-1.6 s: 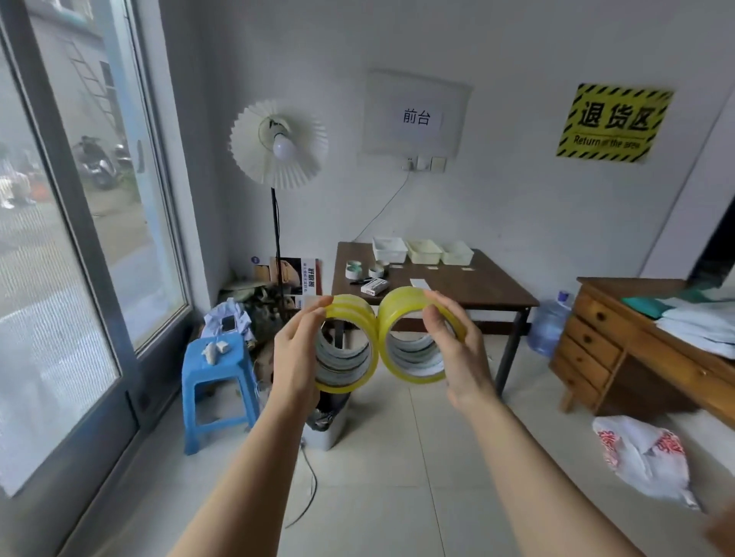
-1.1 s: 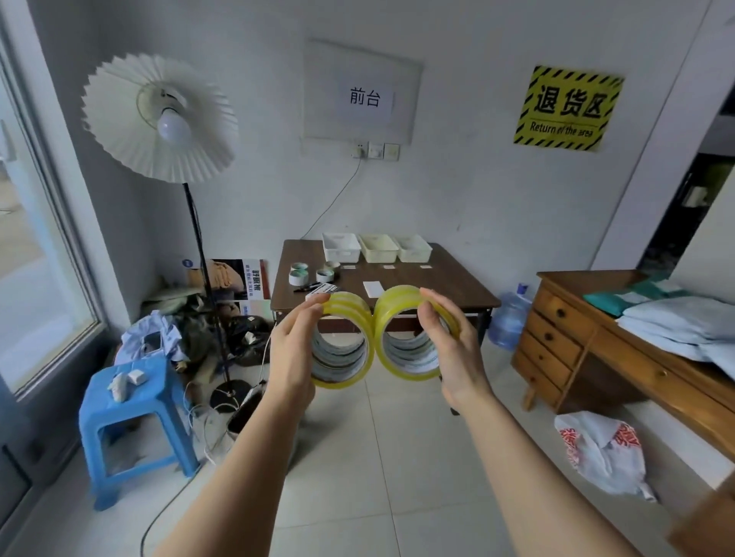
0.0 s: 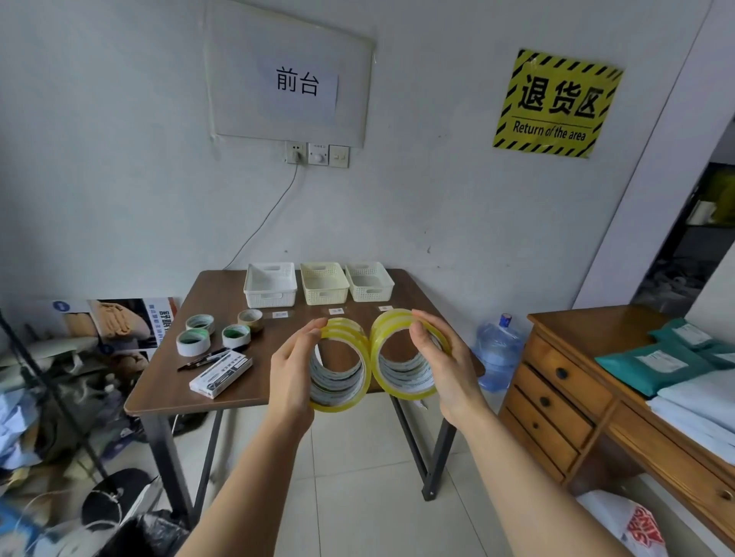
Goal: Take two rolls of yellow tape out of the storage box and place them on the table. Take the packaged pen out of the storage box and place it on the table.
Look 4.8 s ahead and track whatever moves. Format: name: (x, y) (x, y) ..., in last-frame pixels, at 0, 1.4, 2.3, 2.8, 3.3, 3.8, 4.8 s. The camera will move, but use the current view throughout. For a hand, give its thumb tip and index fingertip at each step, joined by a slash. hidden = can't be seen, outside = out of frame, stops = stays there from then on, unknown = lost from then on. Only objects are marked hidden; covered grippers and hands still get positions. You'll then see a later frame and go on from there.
stack of yellow tape rolls: (338, 365) (349, 352) (338, 377) (337, 383) (348, 382) (347, 380) (341, 375)
stack of yellow tape rolls: (405, 354) (398, 305) (374, 325) (364, 325) (357, 320) (356, 316) (365, 299)
left hand: (317, 331)/(331, 320) (354, 303)/(359, 302) (339, 319)/(339, 332) (334, 326)/(334, 337) (336, 328)/(338, 340) (336, 325)/(335, 332) (328, 270)/(334, 271)
right hand: (411, 327)/(405, 313) (394, 291)/(391, 296) (367, 306)/(365, 323) (358, 303)/(355, 319) (353, 308)/(353, 313) (355, 306)/(349, 302) (340, 270)/(337, 275)

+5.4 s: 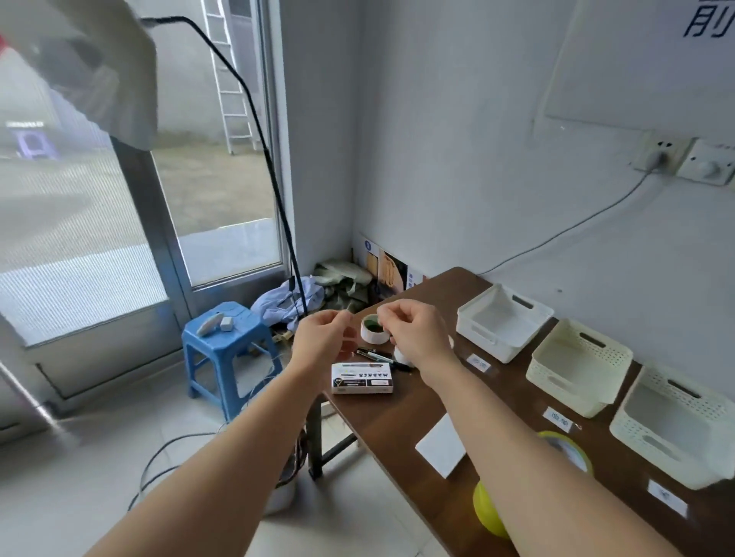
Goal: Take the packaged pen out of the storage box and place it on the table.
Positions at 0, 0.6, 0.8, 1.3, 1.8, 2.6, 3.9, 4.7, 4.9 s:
left hand: (349, 316)/(357, 323) outside outside outside outside unknown
right hand: (380, 307)/(375, 314) (15, 310)/(1, 322) outside outside outside unknown

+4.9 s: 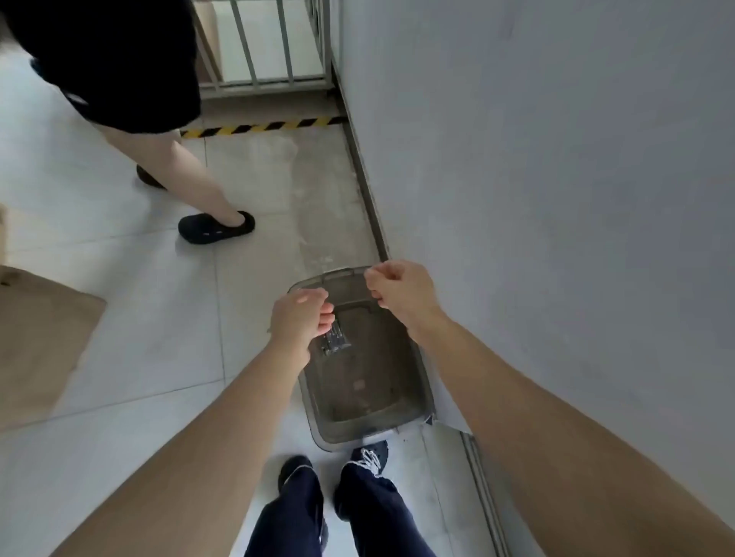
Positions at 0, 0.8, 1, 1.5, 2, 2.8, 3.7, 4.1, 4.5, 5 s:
clear packet of black pens: (334, 338) (334, 338) (334, 338) (329, 329) (339, 322) (370, 249) (446, 242) (594, 400) outside hidden
left hand: (325, 299)/(327, 300) (331, 328)/(337, 324) (331, 336)/(332, 330) (331, 336)/(328, 331) (332, 333)/(328, 320) (344, 259)/(349, 245) (393, 229)/(417, 209) (509, 357)/(550, 335) outside unknown
right hand: (366, 272)/(365, 275) (349, 325)/(349, 325) (346, 331)/(345, 329) (345, 334)/(345, 330) (353, 327)/(353, 326) (388, 259)/(391, 258) (474, 281)/(474, 277) (630, 478)/(638, 495) outside unknown

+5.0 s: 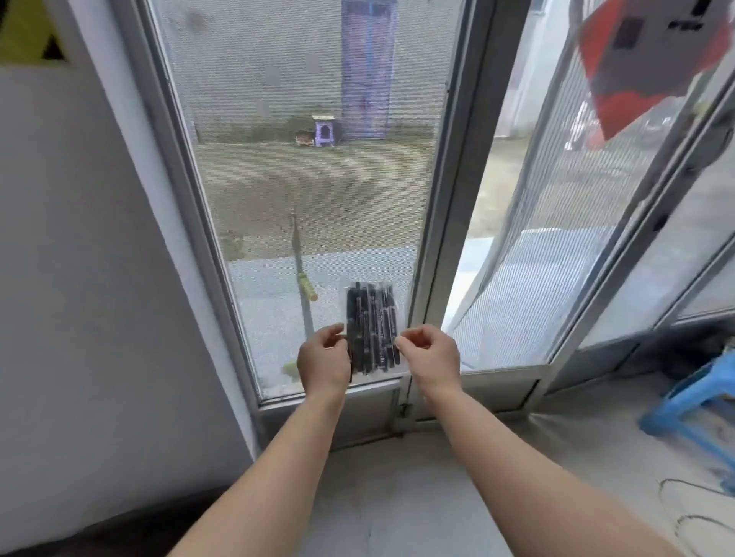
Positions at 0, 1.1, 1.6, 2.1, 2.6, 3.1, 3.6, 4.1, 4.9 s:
clear packet of black pens: (372, 328) (687, 384) outside outside hidden hidden hidden hidden hidden
left hand: (339, 341)/(343, 325) (632, 373)/(644, 359) outside outside outside unknown
right hand: (396, 338)/(398, 339) (718, 419)/(730, 427) outside outside unknown

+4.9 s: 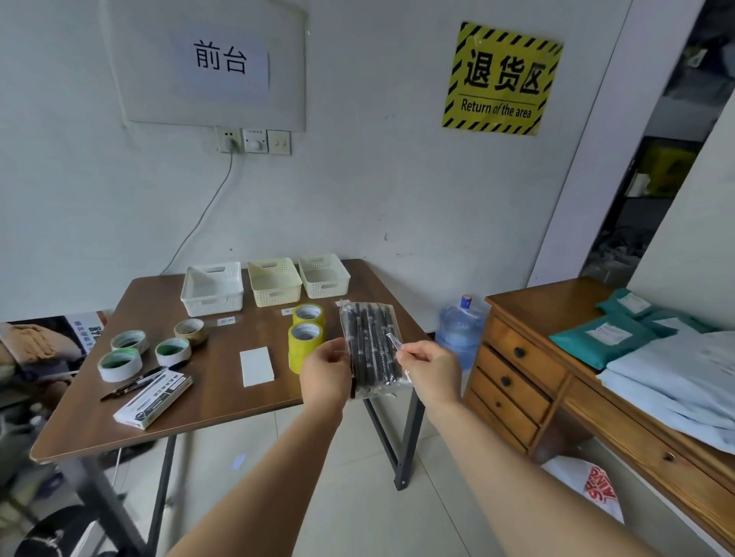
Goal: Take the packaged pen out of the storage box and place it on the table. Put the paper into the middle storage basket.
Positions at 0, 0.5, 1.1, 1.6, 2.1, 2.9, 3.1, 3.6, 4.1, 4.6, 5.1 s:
clear packet of black pens: (372, 348) (367, 317) (365, 320) (357, 340) stops
left hand: (342, 357)/(352, 339) (345, 324)/(351, 312) (354, 323)/(354, 318) (346, 348)/(346, 341) (344, 344)/(350, 338) (306, 266)/(309, 266) (292, 262)/(297, 262) (250, 266)/(254, 264) (237, 308)/(239, 307) (240, 358)/(243, 359) (239, 367)/(244, 373)
right hand: (398, 355)/(398, 349) (384, 317)/(383, 316) (378, 318)/(378, 316) (368, 337)/(370, 337) (371, 334)/(373, 340) (326, 265)/(325, 268) (311, 261)/(310, 263) (277, 260)/(276, 263) (253, 297)/(253, 302) (263, 350)/(263, 354) (271, 361)/(268, 362)

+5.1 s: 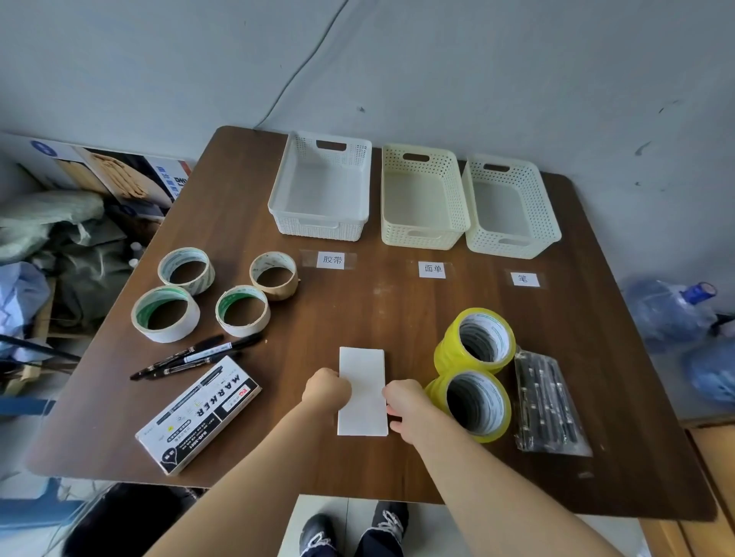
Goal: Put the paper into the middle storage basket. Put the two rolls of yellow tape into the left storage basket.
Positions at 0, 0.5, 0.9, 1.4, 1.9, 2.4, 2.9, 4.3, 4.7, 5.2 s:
stack of yellow tape rolls: (477, 343) (477, 343) (477, 343) (477, 343) (477, 343) (477, 343) (477, 343) (477, 343) (476, 345) (465, 334)
white rectangular paper pad: (362, 392) (360, 350) (391, 283) (435, 216) (435, 184) (421, 202) (415, 222) (431, 212) stops
left hand: (334, 389)/(341, 387) (338, 348)/(341, 334) (358, 277)/(362, 258) (408, 218)/(413, 211) (411, 194)/(424, 183) (408, 198)/(413, 205) (406, 217)/(407, 222) (454, 264)/(447, 265) (470, 335)/(448, 319) (456, 331)/(454, 326)
right hand: (389, 395)/(383, 392) (382, 366)/(385, 348) (411, 300)/(415, 281) (459, 225)/(459, 210) (459, 191)/(459, 177) (446, 209)/(439, 198) (435, 221)/(428, 223) (485, 258)/(478, 261) (474, 320)/(477, 319) (462, 322)/(469, 327)

